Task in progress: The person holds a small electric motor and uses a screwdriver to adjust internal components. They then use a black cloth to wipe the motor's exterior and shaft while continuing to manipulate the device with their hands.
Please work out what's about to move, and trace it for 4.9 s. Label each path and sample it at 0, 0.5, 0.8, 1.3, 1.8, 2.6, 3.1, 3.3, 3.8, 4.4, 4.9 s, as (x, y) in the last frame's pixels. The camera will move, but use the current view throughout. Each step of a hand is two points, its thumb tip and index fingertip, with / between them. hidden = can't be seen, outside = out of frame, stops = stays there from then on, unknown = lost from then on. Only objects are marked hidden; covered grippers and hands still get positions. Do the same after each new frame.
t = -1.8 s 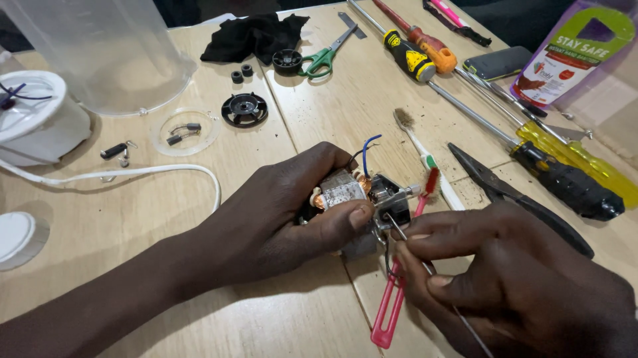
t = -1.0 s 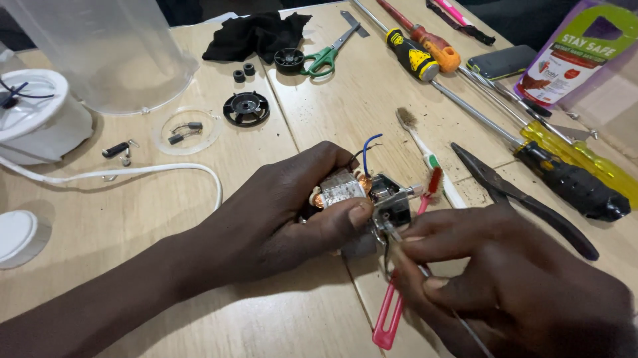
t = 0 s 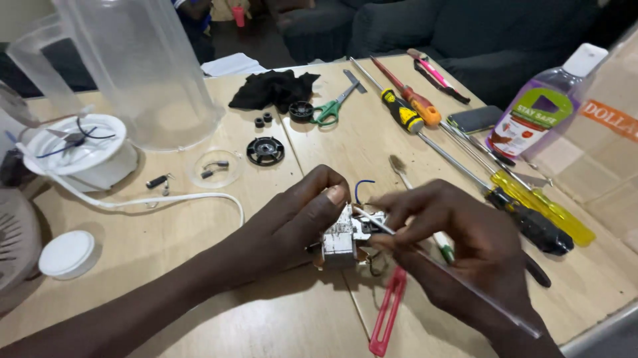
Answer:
small electric motor: (349, 237) (340, 222) (344, 228) (341, 242) (339, 242) (339, 237) (338, 238) (337, 238) (338, 239) (336, 241) (332, 239)
thin metal screwdriver rod: (447, 271) (431, 259) (462, 177) (433, 152) (436, 170) (439, 173) (428, 172) (427, 169) (420, 186) (413, 188) (410, 199)
left hand: (340, 190)/(339, 213) (356, 270)/(365, 188) (350, 271)/(362, 206) (347, 280)/(356, 216) (341, 287)/(360, 227) (336, 284)/(357, 226) (339, 283)/(349, 231) (336, 288)/(354, 228) (332, 291)/(356, 229) (334, 290)/(348, 229) (325, 288)/(352, 228)
right hand: (376, 239)/(395, 247) (366, 225)/(395, 237) (403, 212)/(445, 179) (370, 202)/(392, 190) (369, 216)/(385, 200) (363, 214)/(382, 204) (362, 221)/(377, 213) (369, 214)/(380, 207) (377, 215)/(380, 215) (376, 213)/(381, 219) (378, 222)/(374, 228)

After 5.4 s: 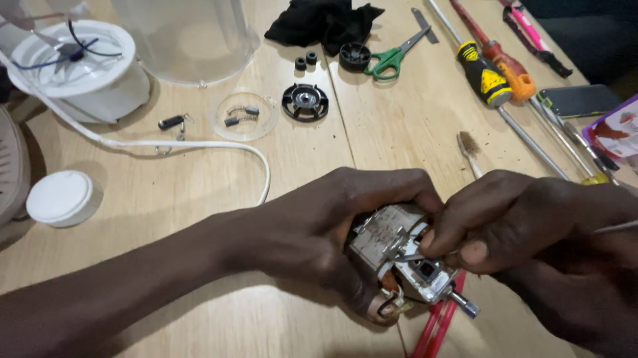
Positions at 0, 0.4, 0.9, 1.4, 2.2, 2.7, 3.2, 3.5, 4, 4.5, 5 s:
small electric motor: (402, 255) (406, 254) (403, 253) (409, 256) (416, 259) stops
thin metal screwdriver rod: (548, 237) (561, 238) (571, 243) (592, 207) (595, 204) outside (636, 204) outside (637, 201) (633, 199) outside
left hand: (399, 319)/(428, 242) (403, 322)/(434, 243) (401, 324)/(436, 242) (405, 323)/(424, 246) (413, 324)/(435, 245) (405, 317)/(426, 248) (409, 321)/(427, 250) (416, 326)/(443, 242) (401, 317)/(423, 239) (402, 322)/(431, 242) (404, 326)/(433, 246)
right hand: (486, 259)/(469, 262) (487, 260)/(474, 264) (471, 271)/(481, 264) (458, 236)/(442, 240) (453, 238)/(447, 250) (494, 251)/(471, 263) (472, 244)/(467, 256) (473, 232)/(485, 244) (472, 226)/(482, 242) (471, 227)/(485, 236) (470, 226)/(503, 229)

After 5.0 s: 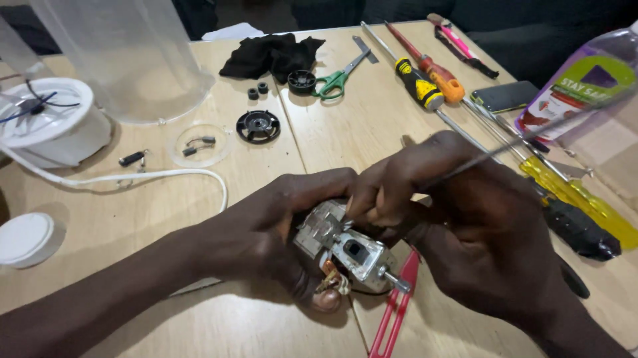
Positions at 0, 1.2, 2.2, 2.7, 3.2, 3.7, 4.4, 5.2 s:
small electric motor: (342, 247) (340, 244) (317, 232) (330, 238) (428, 303) (396, 294) (387, 278) (389, 280)
thin metal screwdriver rod: (488, 156) (511, 65) (383, 178) stops
black cloth: (271, 56) (271, 56) outside (445, 105) outside outside (408, 266) outside
left hand: (335, 308)/(360, 233) (332, 307)/(369, 228) (299, 303)/(344, 220) (319, 314)/(359, 218) outside/(442, 263) outside/(406, 265) (416, 345)/(398, 257) (401, 340)/(392, 251)
right hand: (379, 208)/(396, 204) (438, 130)/(434, 112) outside unknown

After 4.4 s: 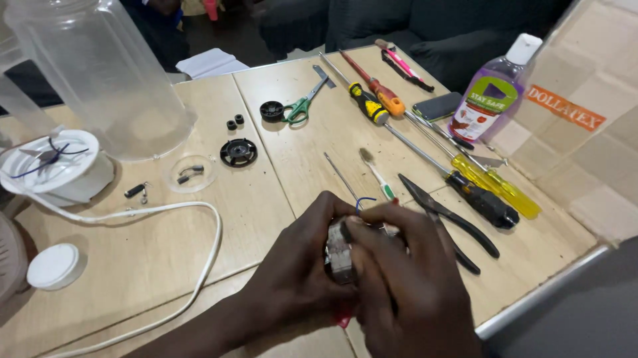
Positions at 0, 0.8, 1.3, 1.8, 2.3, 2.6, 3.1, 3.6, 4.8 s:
small electric motor: (346, 249) (349, 251) (359, 258) (365, 262) (363, 253) (361, 250) (348, 202) (324, 212) (325, 211)
black cloth: (351, 234) (366, 314) (356, 294) (407, 336) (381, 282) (380, 303) (359, 331) (358, 306) (368, 283)
red toothbrush: (364, 268) (364, 268) (364, 268) (364, 268) (357, 245) (352, 245) (350, 257) (350, 257) hidden
left hand: (368, 290)/(353, 233) (360, 292)/(350, 231) (345, 292)/(368, 235) (374, 291)/(366, 236) (365, 277)/(371, 236) (364, 285)/(364, 235) (361, 265)/(324, 182) (342, 252)/(349, 201) (353, 260)/(327, 187)
right hand: (363, 250)/(353, 222) (384, 241)/(380, 226) (364, 289)/(364, 235) (403, 318)/(411, 299) (351, 266)/(366, 236) (357, 254)/(370, 274) (380, 203)/(391, 197) (365, 231)/(358, 220) (367, 217)/(364, 203)

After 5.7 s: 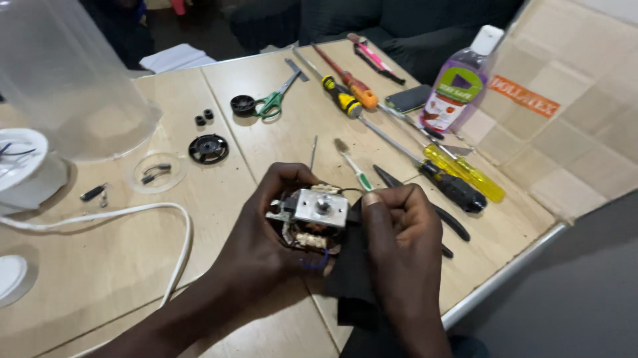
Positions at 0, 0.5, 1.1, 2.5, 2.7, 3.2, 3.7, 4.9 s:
small electric motor: (315, 218) (296, 201) (303, 203) (300, 205) (303, 209) (308, 209) (307, 208) (311, 214)
black cloth: (357, 278) (349, 282) (350, 282) (329, 279) (354, 272) (338, 274) (384, 281) (346, 278)
left hand: (332, 267)/(315, 185) (318, 251)/(295, 178) (332, 252)/(304, 178) (328, 246)/(299, 177) (337, 239)/(305, 181) (335, 233)/(309, 181) (336, 260)/(307, 181) (341, 239)/(314, 189)
right hand: (370, 195)/(373, 207) (344, 204)/(333, 195) (345, 217)/(340, 206) (340, 238)/(333, 232) (366, 210)/(357, 202) (346, 220)/(345, 208) (405, 198)/(417, 193) (354, 208)/(357, 211)

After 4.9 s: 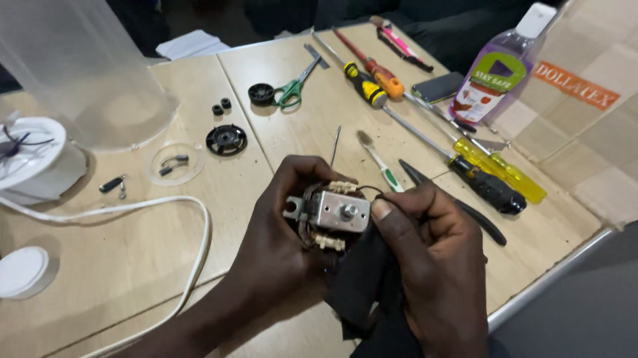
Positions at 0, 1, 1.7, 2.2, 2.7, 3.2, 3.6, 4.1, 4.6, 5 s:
small electric motor: (333, 216) (326, 208) (319, 202) (322, 204) (324, 211) (320, 205) (307, 210) (312, 209) (314, 207) (315, 213)
black cloth: (369, 283) (403, 260) (377, 280) (376, 281) (388, 282) (385, 267) (364, 275) (369, 286) (370, 286) (386, 274)
left hand: (366, 244)/(336, 187) (358, 267)/(323, 180) (340, 239)/(330, 181) (339, 241)/(329, 178) (332, 241)/(327, 188) (311, 194)/(311, 172) (308, 177)/(318, 187) (335, 199)/(318, 183) (336, 204)/(318, 176) (313, 204)/(323, 173)
right hand: (378, 208)/(381, 210) (429, 174)/(443, 173) (367, 209)/(365, 202) (365, 218)/(372, 200) (420, 192)/(430, 195) (411, 183)/(414, 170) (341, 203)/(335, 179) (357, 197)/(364, 199) (362, 199)/(370, 203) (429, 183)/(440, 182)

